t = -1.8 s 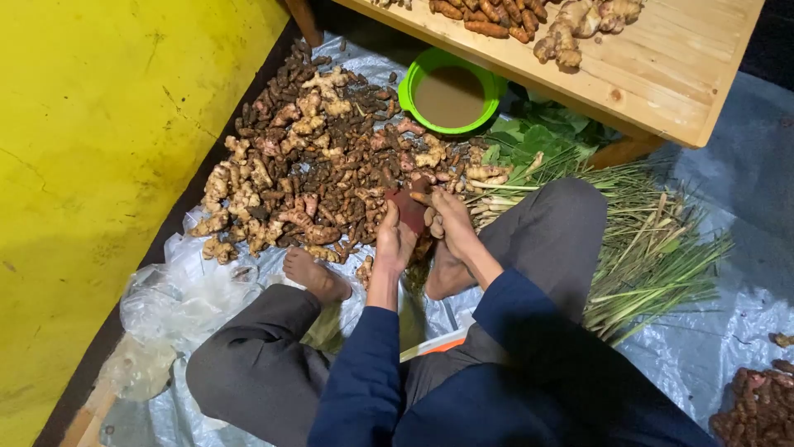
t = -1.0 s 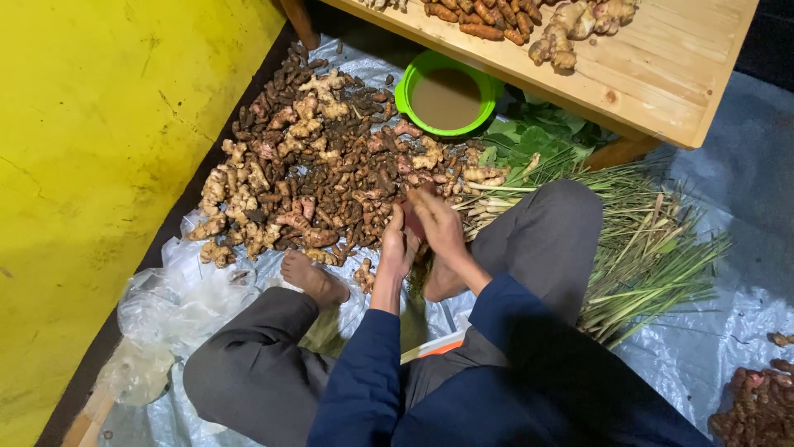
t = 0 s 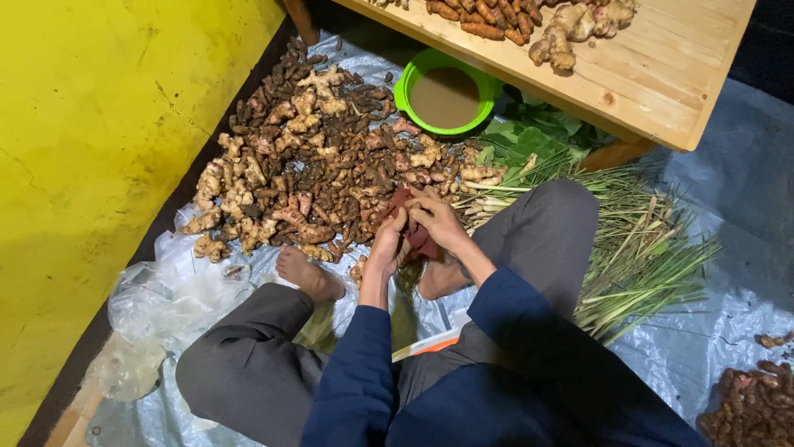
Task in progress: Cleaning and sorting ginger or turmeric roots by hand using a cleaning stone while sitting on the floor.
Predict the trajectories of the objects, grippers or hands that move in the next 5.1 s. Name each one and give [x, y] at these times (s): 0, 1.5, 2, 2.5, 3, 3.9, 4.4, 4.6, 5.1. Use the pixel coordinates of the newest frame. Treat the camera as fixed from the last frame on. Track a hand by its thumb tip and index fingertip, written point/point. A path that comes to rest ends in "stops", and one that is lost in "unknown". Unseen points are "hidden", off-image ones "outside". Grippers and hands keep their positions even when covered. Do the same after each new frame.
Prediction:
dark red scrubbing cloth: [412, 223] [406, 215] [401, 205] [402, 207] [401, 206] [396, 208] [398, 206] [412, 216] [405, 216]
small turmeric root: hidden [411, 197] [408, 204] [422, 197] [412, 199] [410, 214] [408, 211] [426, 192] [405, 201]
left hand: [400, 203]/[411, 217] [388, 206]/[402, 209] [385, 202]/[399, 198] [381, 203]/[400, 196] [386, 204]/[405, 198] [392, 203]/[400, 203] [392, 205]/[403, 201] [394, 201]/[406, 204] [391, 198]/[408, 201]
right hand: [413, 210]/[405, 209] [425, 201]/[424, 193] [412, 218]/[416, 207] [423, 209]/[431, 204] [411, 209]/[414, 200] [409, 223]/[409, 209] [409, 220]/[414, 206] [428, 203]/[434, 190] [411, 211]/[412, 197]

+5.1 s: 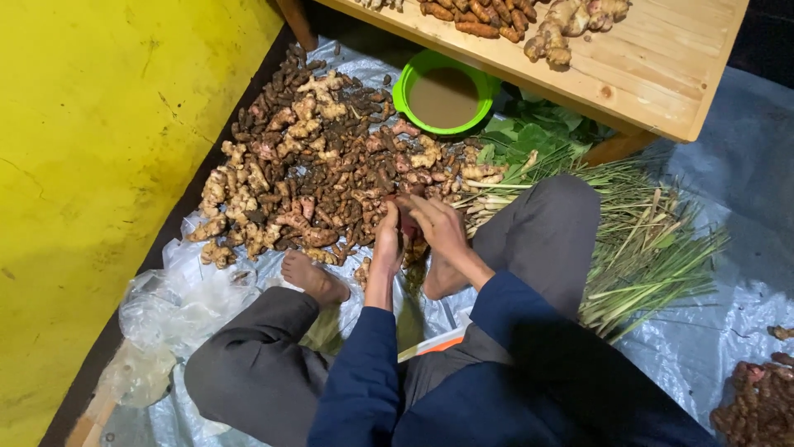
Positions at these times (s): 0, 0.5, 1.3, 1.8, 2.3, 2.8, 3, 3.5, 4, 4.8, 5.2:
small turmeric root: [404, 202] [415, 196] [410, 198] [408, 202] [407, 206] [405, 210] [407, 211] [411, 199] [410, 207] [423, 213] [420, 215]
left hand: [390, 199]/[408, 202] [387, 201]/[416, 205] [396, 197]/[415, 220] [395, 196]/[415, 221] [384, 197]/[406, 199] [393, 206]/[400, 205] [394, 205]/[405, 211] [396, 198]/[418, 227] [401, 204]/[414, 220] [402, 202]/[415, 219] [409, 206]/[423, 229]
right hand: [411, 212]/[411, 198] [420, 208]/[421, 195] [417, 212]/[414, 196] [431, 204]/[428, 190] [421, 206]/[418, 188] [413, 216]/[413, 210] [413, 216]/[412, 215] [416, 212]/[414, 194] [419, 207]/[414, 196] [419, 203]/[419, 200] [422, 202]/[423, 200]

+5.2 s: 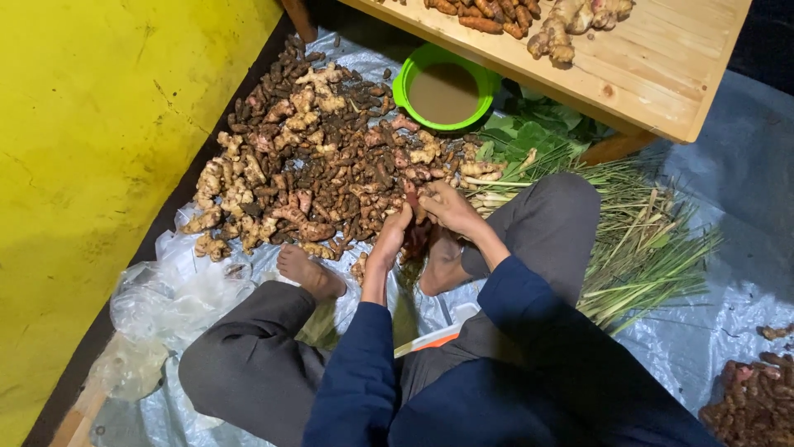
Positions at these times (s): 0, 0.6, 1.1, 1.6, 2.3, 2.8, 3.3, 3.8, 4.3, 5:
dark red scrubbing cloth: [414, 215] [415, 215] [420, 213] [412, 212] [399, 211] [402, 209] [397, 210] [396, 204] stops
small turmeric root: [421, 211] [420, 210] [429, 191] [416, 208] [411, 195] [415, 191] [406, 203] [406, 205] [403, 205] [405, 199]
left hand: [411, 201]/[424, 225] [408, 194]/[420, 223] [404, 193]/[418, 229] [398, 192]/[418, 224] [378, 191]/[399, 191] [381, 195]/[404, 196] [389, 197]/[399, 203] [379, 194]/[387, 191] [371, 192]/[384, 187] [368, 196]/[388, 189]
right hand: [424, 198]/[424, 195] [422, 196]/[423, 200] [429, 196]/[441, 192] [417, 195]/[418, 198] [419, 205]/[422, 194] [420, 205]/[426, 193] [414, 214]/[417, 199] [417, 206]/[417, 207] [412, 213]/[413, 210] [415, 202]/[418, 206]

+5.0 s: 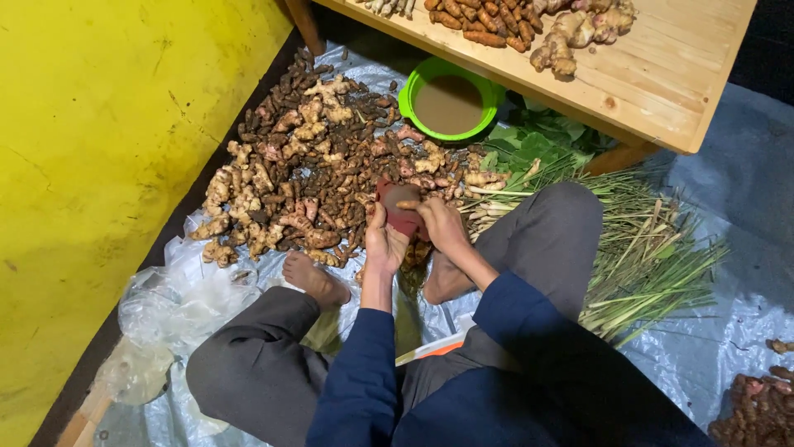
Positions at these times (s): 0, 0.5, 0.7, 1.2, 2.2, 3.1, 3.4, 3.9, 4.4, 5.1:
dark red scrubbing cloth: [401, 209] [403, 212] [400, 210] [407, 210] [403, 215] [403, 214] [405, 214] [402, 215] [405, 215] [403, 228]
small turmeric root: [409, 205] [425, 193] [420, 195] [406, 211] hidden hidden hidden hidden [404, 221] [404, 215]
left hand: [373, 202]/[393, 195] [371, 201]/[392, 197] [371, 204]/[391, 198] [395, 199]/[398, 189] [397, 206]/[395, 205] [397, 206]/[394, 206] [396, 208]/[394, 207] [395, 210]/[393, 210] [388, 206]/[388, 206] [387, 202]/[391, 202]
right hand: [420, 208]/[422, 212] [436, 196]/[430, 209] [431, 196]/[424, 214] [452, 193]/[438, 210] [407, 226]/[410, 215] [409, 227]/[414, 219] [412, 222]/[420, 219] [410, 232]/[418, 225] [421, 212]/[425, 205] [416, 220]/[417, 218]

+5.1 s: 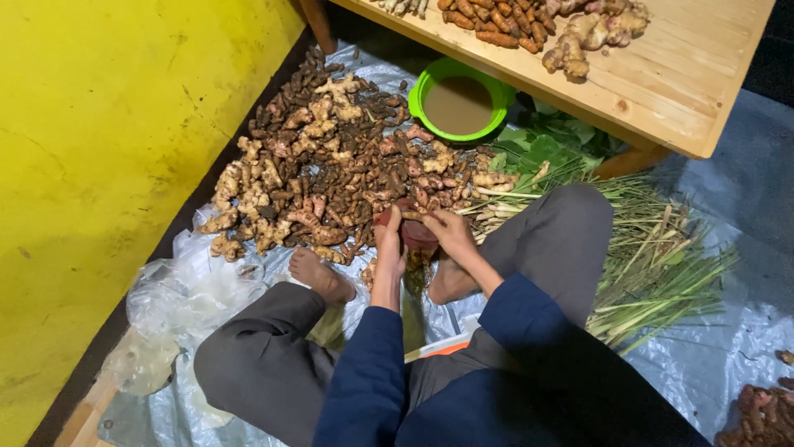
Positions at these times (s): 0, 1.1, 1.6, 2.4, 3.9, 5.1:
dark red scrubbing cloth: [412, 230] [420, 233] [416, 233] [407, 219] [408, 207] [418, 211]
left hand: [396, 203]/[400, 203] [414, 215]/[416, 217] [407, 216]/[409, 222] [408, 214]/[408, 215] [402, 206]/[415, 211] [400, 202]/[414, 201]
right hand: [425, 222]/[425, 220] [425, 229]/[431, 224] [424, 235]/[424, 230] [416, 239]/[422, 222] [416, 227]/[422, 214] [420, 214]/[428, 194]

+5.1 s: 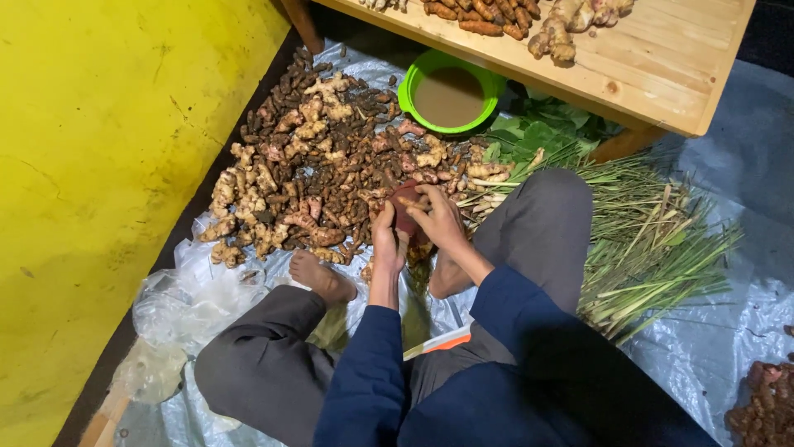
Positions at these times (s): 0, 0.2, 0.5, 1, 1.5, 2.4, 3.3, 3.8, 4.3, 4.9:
dark red scrubbing cloth: [406, 207] [400, 208] [406, 212] [411, 216] [401, 220] [409, 220] [406, 221] [401, 214] [410, 214] [407, 228]
left hand: [387, 199]/[402, 197] [381, 198]/[396, 194] [391, 200]/[403, 209] [396, 199]/[410, 206] [384, 202]/[391, 203] [389, 203]/[400, 207] [396, 206]/[403, 204] [404, 209]/[406, 205] [413, 210]/[415, 202] [419, 213]/[413, 222]
right hand: [408, 210]/[415, 190] [416, 203]/[423, 186] [405, 213]/[406, 198] [419, 187]/[419, 179] [409, 206]/[400, 195] [419, 202]/[420, 196] [413, 209]/[413, 199] [415, 200]/[419, 200] [428, 182]/[436, 199] [419, 205]/[419, 198]

